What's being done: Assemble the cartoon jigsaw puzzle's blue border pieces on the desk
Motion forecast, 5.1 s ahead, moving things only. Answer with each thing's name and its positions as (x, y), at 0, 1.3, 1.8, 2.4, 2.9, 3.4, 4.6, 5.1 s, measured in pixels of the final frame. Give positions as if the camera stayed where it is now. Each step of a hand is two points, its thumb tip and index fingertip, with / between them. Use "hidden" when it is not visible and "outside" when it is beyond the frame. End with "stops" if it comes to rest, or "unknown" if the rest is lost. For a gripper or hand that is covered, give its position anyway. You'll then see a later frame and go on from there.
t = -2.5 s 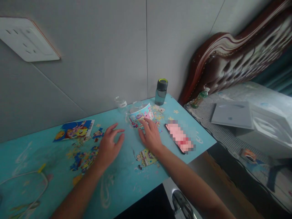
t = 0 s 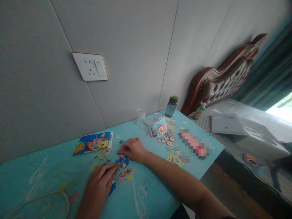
blue cartoon reference picture: (94, 143) (94, 143) (94, 143) (94, 143) (94, 143) (94, 143) (94, 143) (108, 150)
pile of blue puzzle pieces: (120, 170) (110, 180) (111, 180) (120, 173) (119, 172) (118, 172) (131, 154) (133, 155)
right hand: (118, 154)/(122, 151) (109, 167)/(101, 165) (110, 169)/(102, 172) (119, 154)/(118, 155) (125, 149)/(120, 148) (124, 152)/(120, 152) (130, 154)/(122, 154) (126, 152)/(127, 153)

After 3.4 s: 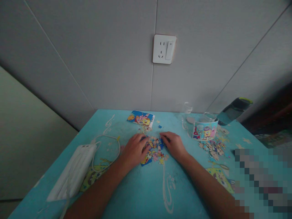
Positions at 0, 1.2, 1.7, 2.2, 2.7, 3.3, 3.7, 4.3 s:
blue cartoon reference picture: (141, 119) (141, 119) (150, 128) (149, 130) (146, 130) (144, 130) stops
pile of blue puzzle pieces: (154, 150) (168, 142) (170, 143) (172, 137) (174, 134) (162, 133) stops
left hand: (150, 146)/(151, 139) (141, 133)/(143, 127) (151, 147)/(152, 139) (141, 139)/(143, 134) (140, 139)/(138, 138) (141, 139)/(137, 136) (137, 136)/(138, 134) (138, 140)/(141, 137)
right hand: (162, 137)/(159, 135) (166, 141)/(160, 138) (164, 138)/(163, 140) (154, 149)/(149, 138) (161, 139)/(161, 129) (165, 137)/(167, 128) (150, 149)/(145, 140) (163, 148)/(158, 143)

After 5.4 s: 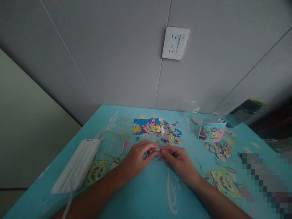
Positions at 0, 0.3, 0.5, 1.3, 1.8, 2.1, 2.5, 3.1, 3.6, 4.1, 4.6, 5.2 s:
blue puzzle piece: hidden (155, 149) (154, 149) (155, 151) (153, 166) stops
yellow patterned puzzle piece: hidden (148, 152) (148, 152) (152, 150) (149, 167) (146, 169) stops
left hand: (156, 152)/(159, 149) (142, 135)/(147, 132) (142, 135)/(146, 131) (153, 151)/(154, 150) (148, 170)/(151, 169) (145, 152)/(148, 150) (135, 139)/(138, 137) (141, 147)/(143, 148) (136, 149)/(135, 147) (138, 150)/(133, 149) (140, 150)/(133, 150) (144, 153)/(136, 152)
right hand: (161, 150)/(157, 151) (162, 149)/(159, 145) (158, 151)/(155, 146) (158, 152)/(156, 152) (156, 165)/(154, 167) (158, 159)/(156, 159) (149, 155)/(147, 149) (161, 153)/(158, 153) (151, 160)/(147, 155) (149, 163)/(147, 159) (180, 160)/(176, 160) (175, 156)/(172, 150)

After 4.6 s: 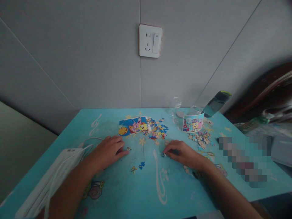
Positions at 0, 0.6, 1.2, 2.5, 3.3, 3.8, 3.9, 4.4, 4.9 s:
left hand: (128, 151)/(120, 153) (132, 154)/(124, 154) (133, 157)/(124, 157) (137, 158)/(128, 160) (138, 159)/(130, 161) (139, 162)/(130, 160) (138, 161)/(130, 160) (139, 157)/(136, 157) (142, 155)/(139, 155)
right hand: (167, 154)/(163, 155) (163, 151)/(159, 146) (168, 141)/(166, 143) (183, 165)/(179, 158) (172, 147)/(170, 147) (154, 138)/(152, 134) (154, 140)/(152, 136) (154, 143)/(151, 140) (155, 143)/(155, 144)

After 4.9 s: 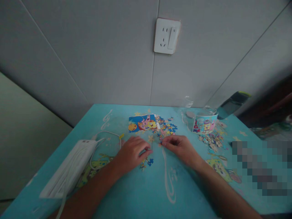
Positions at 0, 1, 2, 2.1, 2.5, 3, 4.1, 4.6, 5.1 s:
right hand: (165, 141)/(164, 142) (166, 139)/(163, 135) (177, 147)/(175, 147) (175, 147)/(173, 147) (175, 145)/(174, 142) (166, 140)/(165, 138) (176, 150)/(174, 149) (181, 133)/(176, 131) (175, 136)/(174, 136)

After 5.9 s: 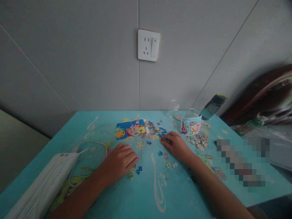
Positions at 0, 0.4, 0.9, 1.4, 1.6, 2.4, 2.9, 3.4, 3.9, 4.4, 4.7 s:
left hand: (138, 158)/(135, 161) (138, 159)/(134, 162) (138, 159)/(134, 161) (128, 146)/(127, 147) (131, 150)/(133, 146) (133, 160)/(134, 159) (132, 156)/(134, 156) (138, 158)/(143, 150) (140, 155)/(142, 154) (138, 151)/(140, 152) (143, 162)/(142, 164)
right hand: (163, 142)/(161, 139) (164, 142)/(161, 140) (163, 144)/(159, 144) (142, 164)/(134, 162) (151, 152)/(142, 147) (154, 148)/(153, 143) (154, 149)/(152, 146) (154, 148)/(154, 148) (147, 154)/(148, 153) (154, 152)/(151, 149) (180, 138)/(178, 139)

